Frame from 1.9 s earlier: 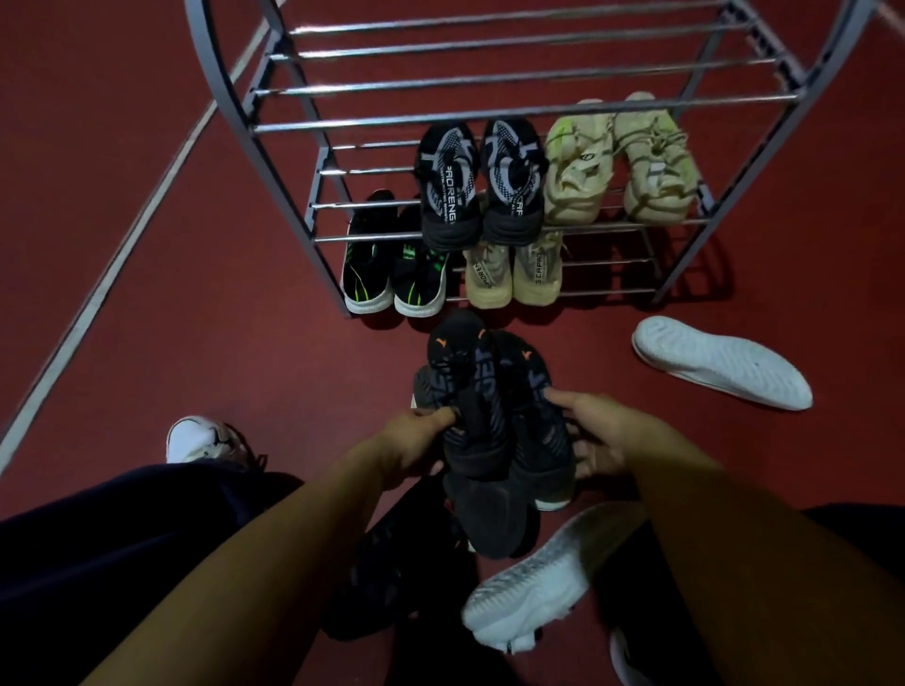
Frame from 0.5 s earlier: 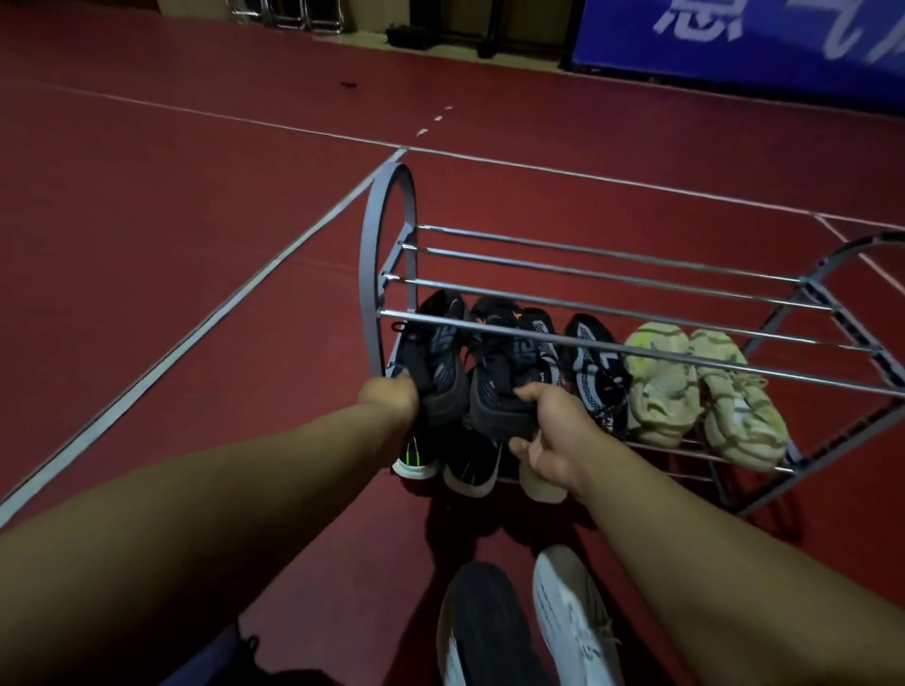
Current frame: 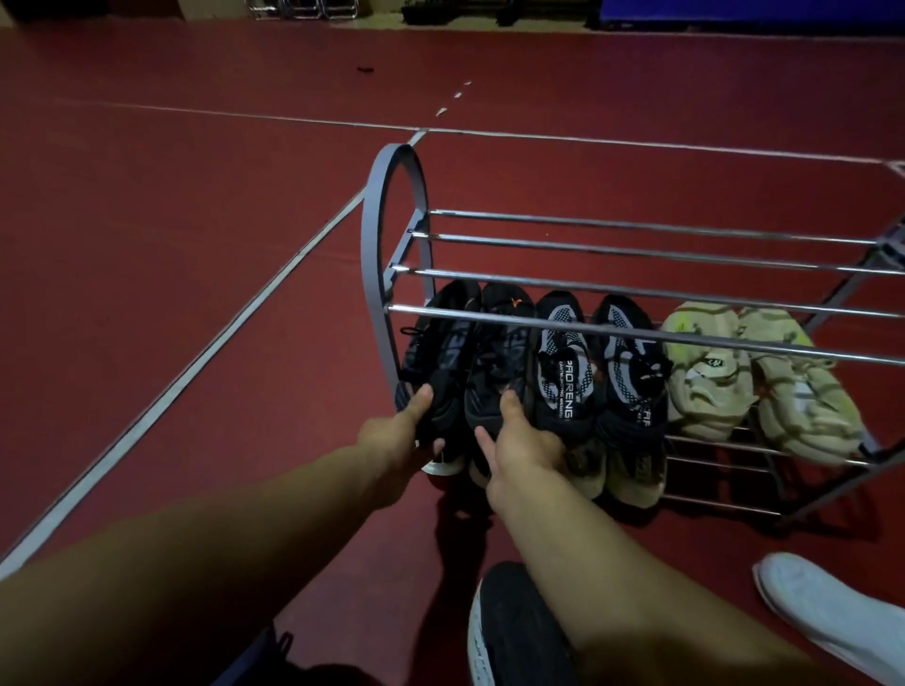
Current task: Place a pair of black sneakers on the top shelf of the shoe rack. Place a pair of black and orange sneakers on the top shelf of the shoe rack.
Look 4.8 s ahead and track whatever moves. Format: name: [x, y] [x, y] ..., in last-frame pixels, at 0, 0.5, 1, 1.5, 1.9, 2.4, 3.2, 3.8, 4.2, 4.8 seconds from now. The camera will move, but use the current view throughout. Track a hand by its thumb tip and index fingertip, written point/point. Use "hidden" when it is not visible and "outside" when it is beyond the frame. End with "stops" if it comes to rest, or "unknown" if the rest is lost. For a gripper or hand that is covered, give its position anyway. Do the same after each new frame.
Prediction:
black sneaker with grey lettering: [438, 356] [442, 350] [448, 339] stops
black sneaker with grey lettering: [501, 359] [507, 352] [511, 343] stops
black and orange sneaker: [523, 632] [523, 632] [523, 632] [523, 632] [523, 632] outside [500, 626] [471, 645] [484, 623] [570, 609]
white sneaker with green heel stripe: [610, 655] [610, 655] [610, 655] [610, 655] outside outside [715, 680] outside outside outside
left hand: [436, 389]/[430, 416] [427, 371]/[427, 410] [428, 361]/[433, 390] [408, 385]/[419, 424] [450, 578]/[467, 581] [575, 684]/outside [472, 646]/[479, 617] outside outside [489, 673]/[456, 619]
right hand: [504, 392]/[513, 411] [511, 381]/[516, 402] [510, 375]/[523, 391] [524, 412]/[517, 432] [611, 626]/[621, 618] [595, 674]/outside [720, 678]/[715, 677] [668, 629]/[650, 624] [544, 628]/[542, 609] [605, 643]/[620, 632]

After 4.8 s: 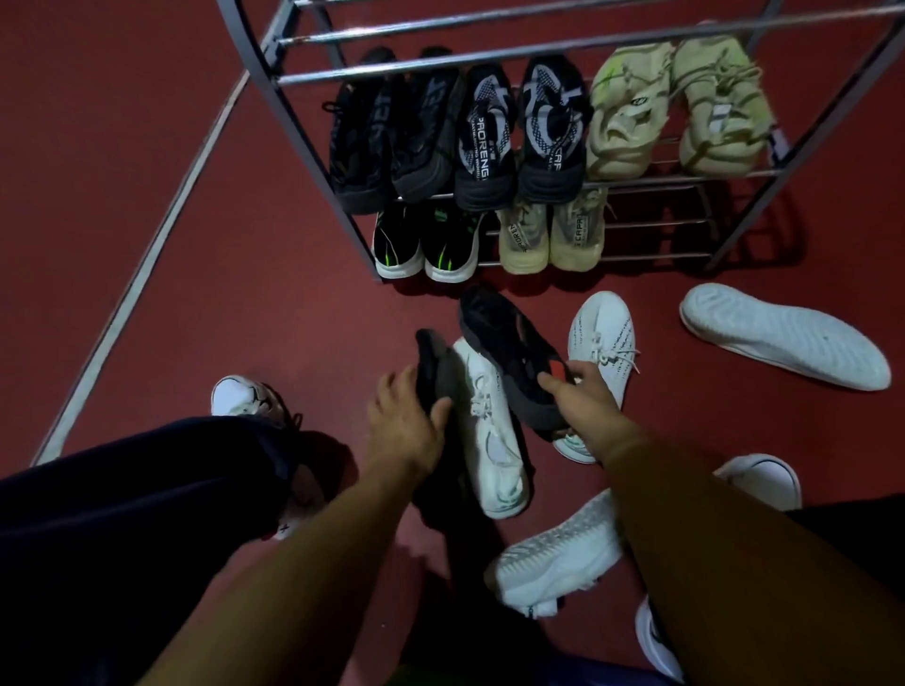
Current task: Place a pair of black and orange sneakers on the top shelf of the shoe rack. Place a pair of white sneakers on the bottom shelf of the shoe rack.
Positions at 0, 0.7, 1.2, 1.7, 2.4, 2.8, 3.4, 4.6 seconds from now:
black and orange sneaker: [512, 356] [510, 362] [510, 376] [495, 300] outside outside [415, 20] [415, 20]
black and orange sneaker: [441, 424] [459, 426] [452, 413] [411, 393] outside outside [319, 48] [319, 48]
white sneaker with green heel stripe: [600, 361] [600, 361] [600, 361] [600, 361] [600, 361] [600, 361] [600, 361] [600, 379]
white sneaker with black lettering: [561, 557] [561, 557] [561, 557] [561, 557] hidden hidden hidden [605, 551]
left hand: [443, 401]/[416, 376] [448, 475]/[457, 477] [464, 462]/[465, 467] [441, 432]/[443, 439] outside outside outside [614, 570]/[578, 533]
right hand: [539, 372]/[555, 366] [544, 383]/[542, 376] [538, 407]/[523, 399] [573, 340]/[551, 346] outside outside outside [630, 375]/[636, 379]

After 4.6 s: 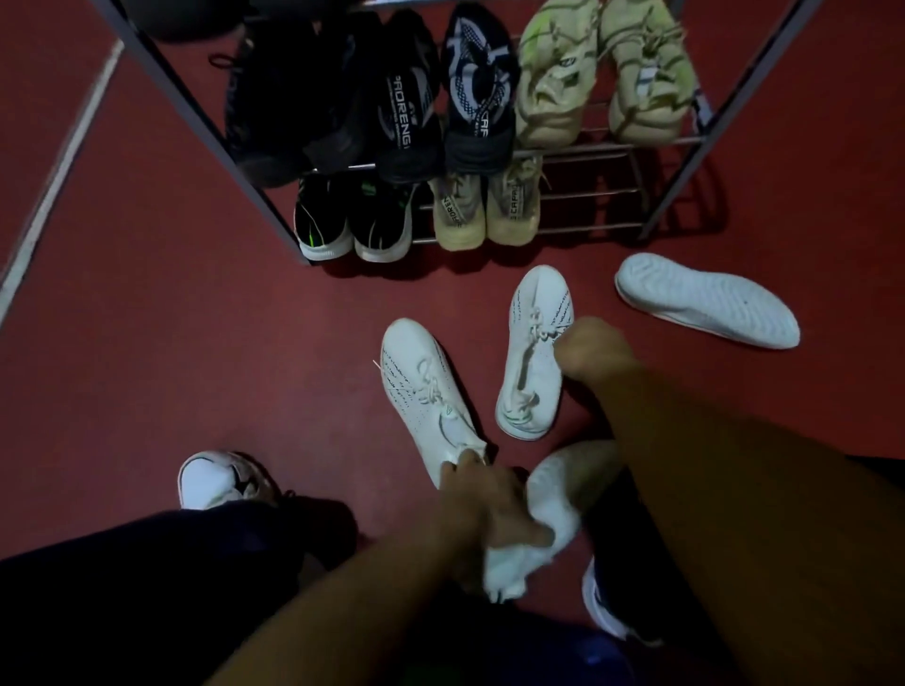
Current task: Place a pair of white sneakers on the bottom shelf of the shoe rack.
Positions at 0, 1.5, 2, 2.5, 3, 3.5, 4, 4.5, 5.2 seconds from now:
white sneaker with green heel stripe: [428, 400] [428, 400] [428, 400] [432, 400] [445, 387] [515, 293] [542, 228] [573, 188] [572, 197]
white sneaker with green heel stripe: [534, 351] [531, 344] [530, 351] [527, 351] [534, 360] [619, 251] [615, 220] [624, 193] [627, 199]
white sneaker with black lettering: [544, 516] [352, 414] [359, 399] stops
white sneaker with black lettering: [707, 301] [707, 301] [707, 301] [707, 301] [707, 301] [707, 301] [707, 301] [707, 301] [708, 263]
left hand: [552, 534]/[520, 502] [347, 447]/[343, 464] [357, 443]/[344, 433] [470, 466]/[468, 480] [488, 452]/[464, 438] [509, 360]/[505, 329] [535, 297]/[545, 271] [569, 219]/[567, 218] [543, 235]/[543, 275]
right hand: [564, 345]/[570, 347] [505, 355]/[516, 377] [544, 409]/[555, 399] [535, 396]/[542, 389] [538, 428]/[543, 421] [670, 298]/[667, 292] [641, 280]/[636, 272] [638, 217]/[637, 230] [638, 280]/[645, 272]

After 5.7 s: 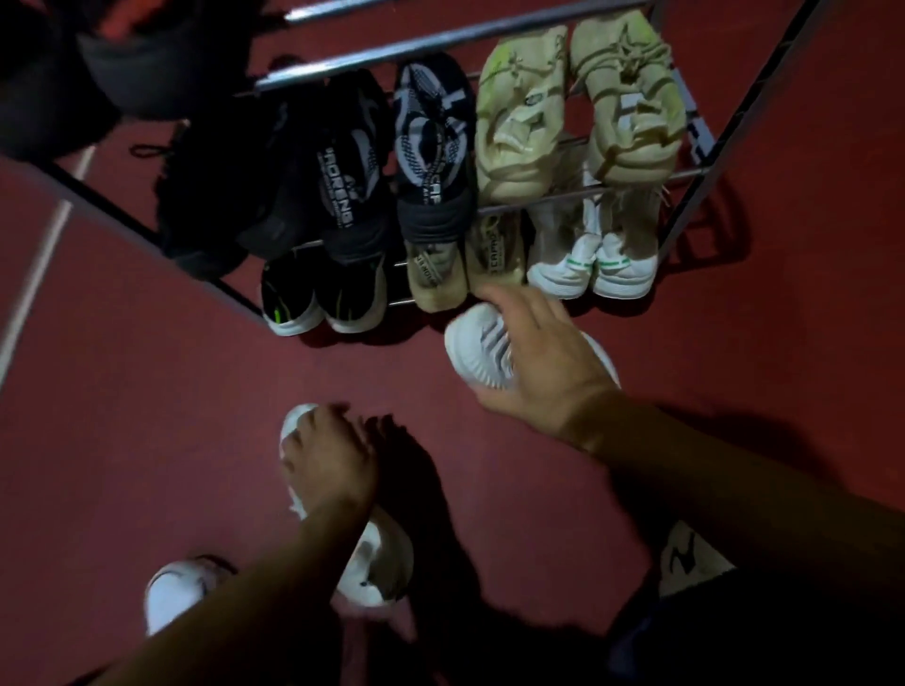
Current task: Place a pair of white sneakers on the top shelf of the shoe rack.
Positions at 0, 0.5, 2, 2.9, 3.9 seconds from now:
white sneaker with black lettering: [346, 509] [350, 490] outside outside [404, 3]
white sneaker with black lettering: [516, 354] [463, 410] outside outside outside
left hand: [355, 422]/[343, 415] [360, 550]/[365, 549] [238, 56]/[294, 90] [463, 32]/outside outside
right hand: [469, 385]/[477, 289] [505, 475]/[523, 460] outside/[606, 13] outside outside

